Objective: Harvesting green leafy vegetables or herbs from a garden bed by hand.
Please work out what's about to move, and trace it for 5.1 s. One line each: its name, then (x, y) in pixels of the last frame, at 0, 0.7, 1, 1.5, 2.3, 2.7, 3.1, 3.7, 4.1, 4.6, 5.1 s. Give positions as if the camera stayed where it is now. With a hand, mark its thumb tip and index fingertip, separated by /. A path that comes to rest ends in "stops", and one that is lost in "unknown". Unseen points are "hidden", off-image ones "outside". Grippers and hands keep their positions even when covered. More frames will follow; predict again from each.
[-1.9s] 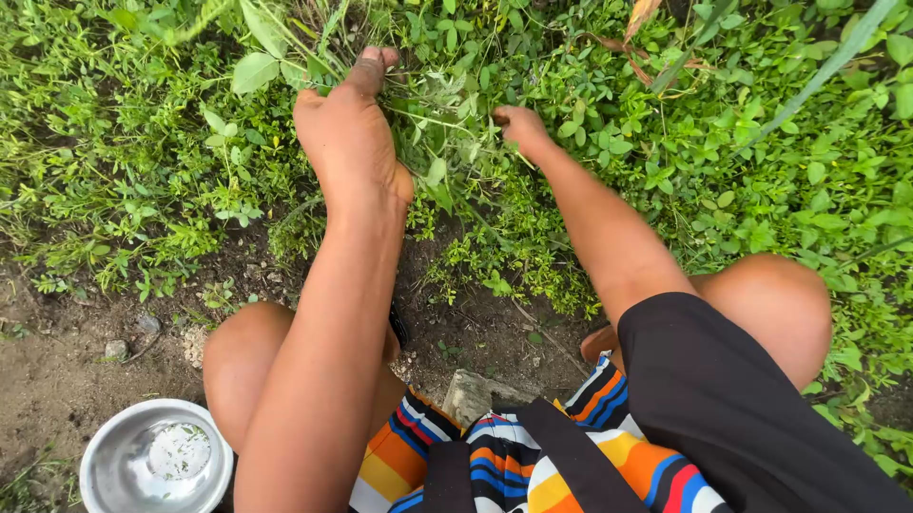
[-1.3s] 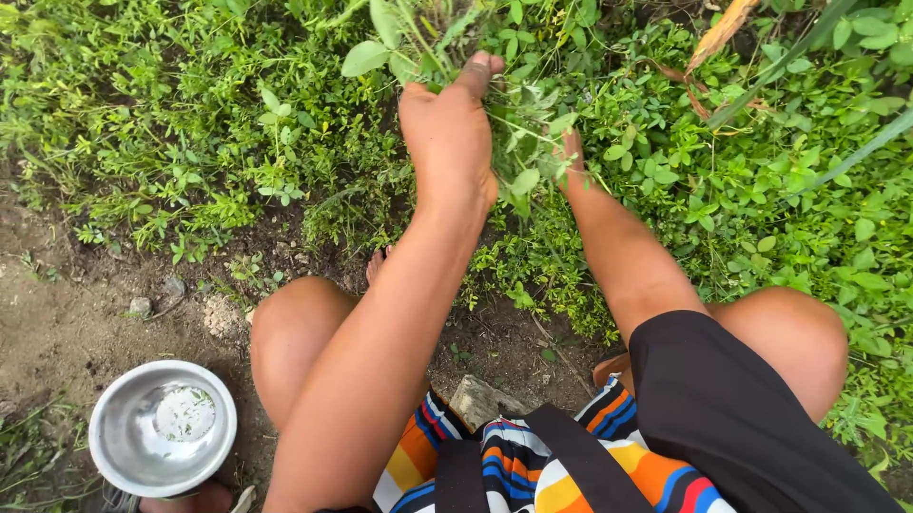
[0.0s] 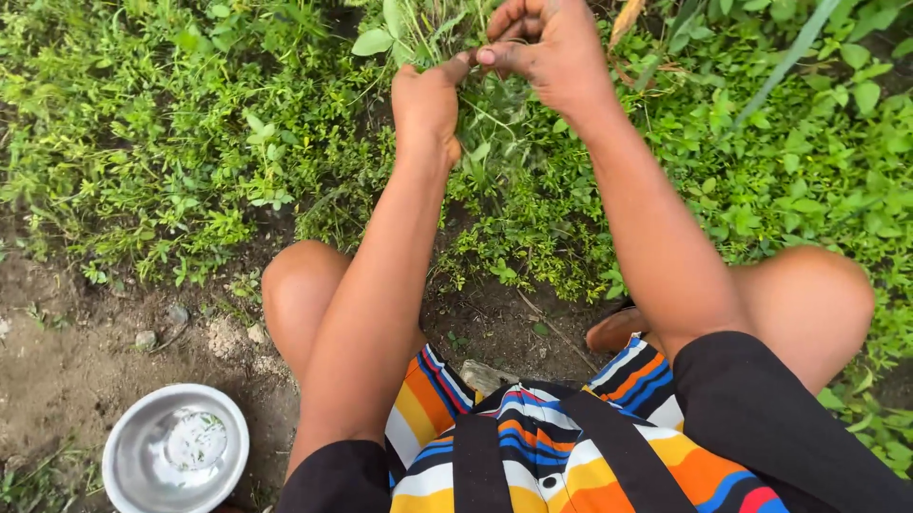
bunch of leafy green stems: (464, 71) (447, 64) (435, 54) (427, 21) (448, 19) (444, 25) (438, 44) (469, 59) (468, 53) (420, 50) (354, 20)
left hand: (465, 52)/(446, 54) (423, 9)/(420, 19) outside/(396, 14) outside outside outside outside/(412, 2) (457, 23)/(451, 14) (472, 18)/(453, 18) (410, 5)/(381, 3) outside
right hand: (481, 54)/(495, 37) (531, 39)/(529, 36) (529, 121)/(517, 114) (510, 132)/(504, 125) (501, 106)/(497, 106) (516, 108)/(510, 112) (504, 74)/(498, 67) (478, 28)/(481, 3) (487, 20)/(502, 2) (488, 60)/(487, 59) (470, 135)/(459, 108)

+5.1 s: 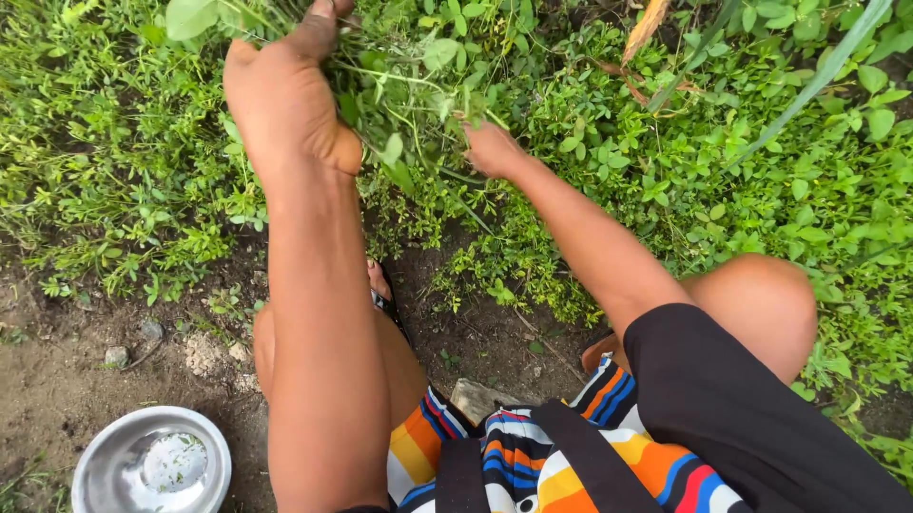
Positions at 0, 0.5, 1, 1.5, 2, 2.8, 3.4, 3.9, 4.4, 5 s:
bunch of leafy green stems: (357, 60) (390, 50) (397, 53) (417, 58) (402, 60) (409, 53) (426, 56) (484, 100) (409, 75) (381, 56)
small leafy green sprig: hidden (554, 88) (698, 44) hidden hidden hidden hidden hidden hidden hidden
left hand: (329, 4)/(304, 3) outside outside (391, 8)/outside (387, 7)/(354, 8) (394, 4)/(368, 8) (408, 8)/(375, 11) (482, 32)/(472, 41) (367, 17)/(363, 24) outside
right hand: (468, 154)/(457, 126) (546, 116)/(542, 113) (714, 48)/(695, 49) (497, 113)/(491, 78) (462, 156)/(469, 139) (497, 145)/(499, 138) (513, 85)/(518, 88) (482, 58)/(485, 55) (498, 73)/(494, 66) (480, 148)/(481, 144)

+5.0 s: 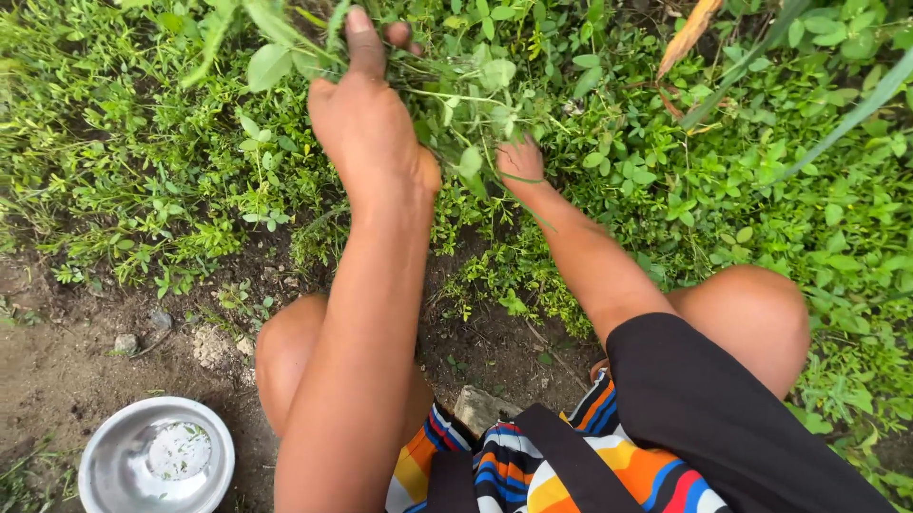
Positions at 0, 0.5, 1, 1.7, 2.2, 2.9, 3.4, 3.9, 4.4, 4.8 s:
bunch of leafy green stems: (407, 78) (367, 73) (336, 63) (341, 63) (377, 72) (383, 83) (344, 90) (328, 86) (343, 79) (359, 79)
left hand: (353, 14)/(364, 12) (297, 7)/(323, 8) outside/(304, 19) (275, 3)/(311, 18) (315, 3)/(354, 25) (340, 25)/(349, 37) (287, 31)/(307, 36) (268, 23)/(286, 26) (287, 13)/(304, 18) (307, 10)/(317, 9)
right hand: (495, 151)/(496, 146) (521, 99)/(521, 97) (478, 130)/(475, 117) (482, 150)/(484, 151) (489, 125)/(492, 134) (454, 113)/(446, 112) (474, 173)/(468, 168) (455, 140)/(455, 133) (456, 141)/(459, 133) (487, 146)/(491, 146)

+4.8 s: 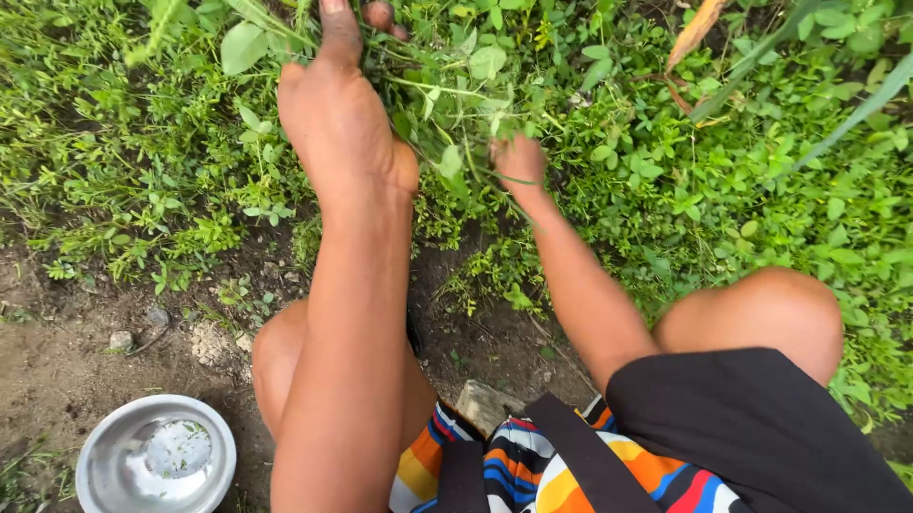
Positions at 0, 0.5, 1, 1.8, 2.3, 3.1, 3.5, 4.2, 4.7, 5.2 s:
bunch of leafy green stems: (378, 66) (440, 91) (476, 97) (430, 78) (379, 71) (381, 77) (401, 69) (397, 37) (396, 38) (395, 46)
left hand: outside (432, 30)/(400, 33) (485, 46)/(462, 38) (392, 20)/outside (342, 10)/(324, 4) (346, 6)/(341, 22) (371, 14)/(357, 9) (387, 2)/outside (387, 4)/outside (382, 7)/outside
right hand: (497, 141)/(501, 140) (505, 26)/(512, 40) (478, 71)/(472, 57) (507, 32)/(506, 33) (522, 113)/(505, 81) (730, 56)/(730, 52) (529, 61)/(512, 56) (500, 96)/(501, 86) (515, 97)/(509, 91) (523, 72)/(527, 63)

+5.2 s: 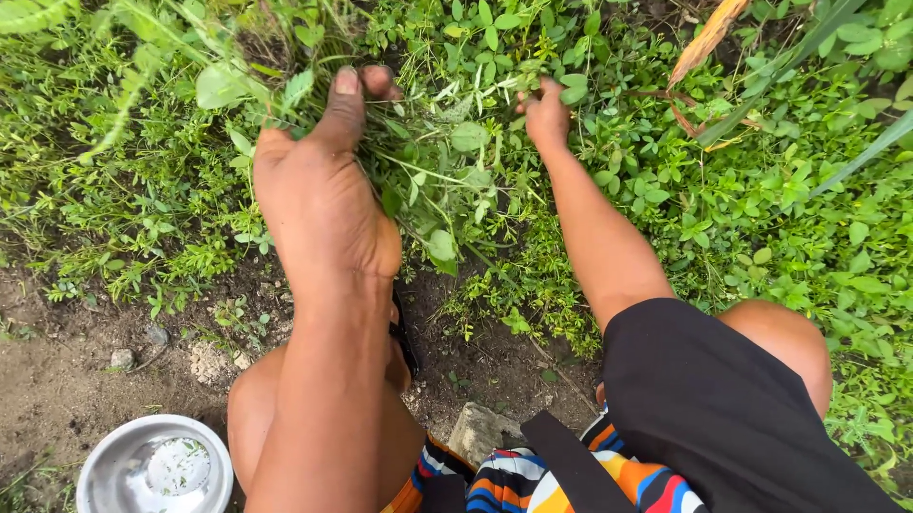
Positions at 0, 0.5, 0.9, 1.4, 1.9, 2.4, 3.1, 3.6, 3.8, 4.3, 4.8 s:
bunch of leafy green stems: (364, 114) (350, 105) (337, 99) (331, 107) (338, 106) (342, 112) (348, 116) (348, 111) (349, 110) (345, 114) (336, 106)
left hand: (347, 75)/(326, 65) (332, 72)/(313, 61) (320, 71)/(303, 56) (311, 76)/(291, 66) (316, 79)/(292, 73) (319, 83)/(297, 74) (324, 88)/(309, 81) (327, 81)/(311, 69) (326, 82)/(306, 73) (325, 84)/(306, 64) (308, 77)/(289, 79)
right hand: (522, 95)/(526, 86) (494, 118)/(498, 104) (500, 117)/(499, 112) (510, 110)/(513, 105) (499, 128)/(486, 115) (482, 127)/(494, 124) (499, 132)/(496, 135) (498, 119)/(494, 119) (493, 117)/(490, 120) (508, 120)/(504, 124) (506, 106)/(508, 99)

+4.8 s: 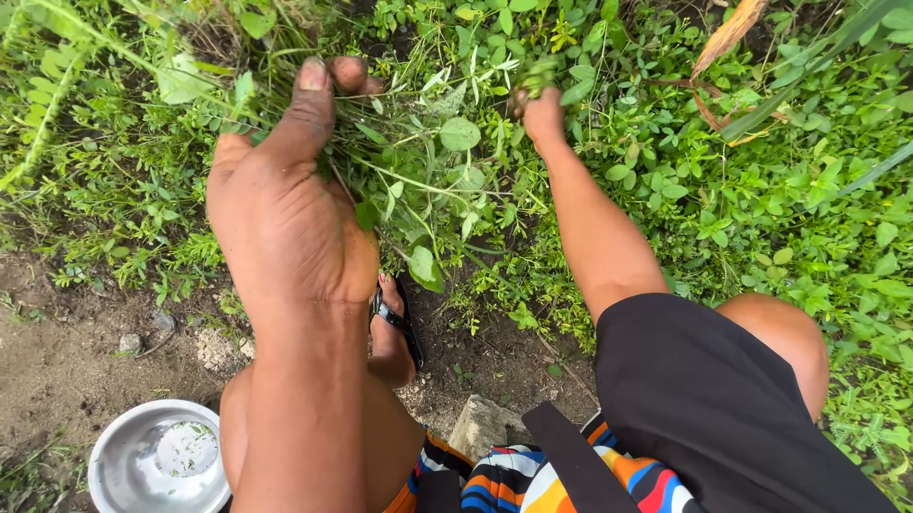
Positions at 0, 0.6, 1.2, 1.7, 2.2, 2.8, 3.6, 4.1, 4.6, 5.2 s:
bunch of leafy green stems: (340, 105) (341, 100) (338, 103) (338, 103) (330, 108) (335, 103) (354, 102) (364, 100) stops
left hand: (310, 74)/(290, 76) (311, 70)/(296, 66) (311, 70)/(294, 63) (314, 78)/(292, 67) (306, 79)/(291, 71) (305, 79)/(291, 66) (332, 73)/(311, 59) (343, 72)/(321, 47) (337, 69)/(321, 45) (341, 69)/(331, 53)
right hand: (520, 97)/(522, 90) (507, 124)/(501, 117) (511, 115)/(515, 110) (503, 121)/(496, 113) (515, 90)/(522, 87) (489, 129)/(474, 117) (524, 104)/(526, 101) (522, 108)/(529, 108) (524, 106)/(530, 104) (515, 92)/(512, 90)

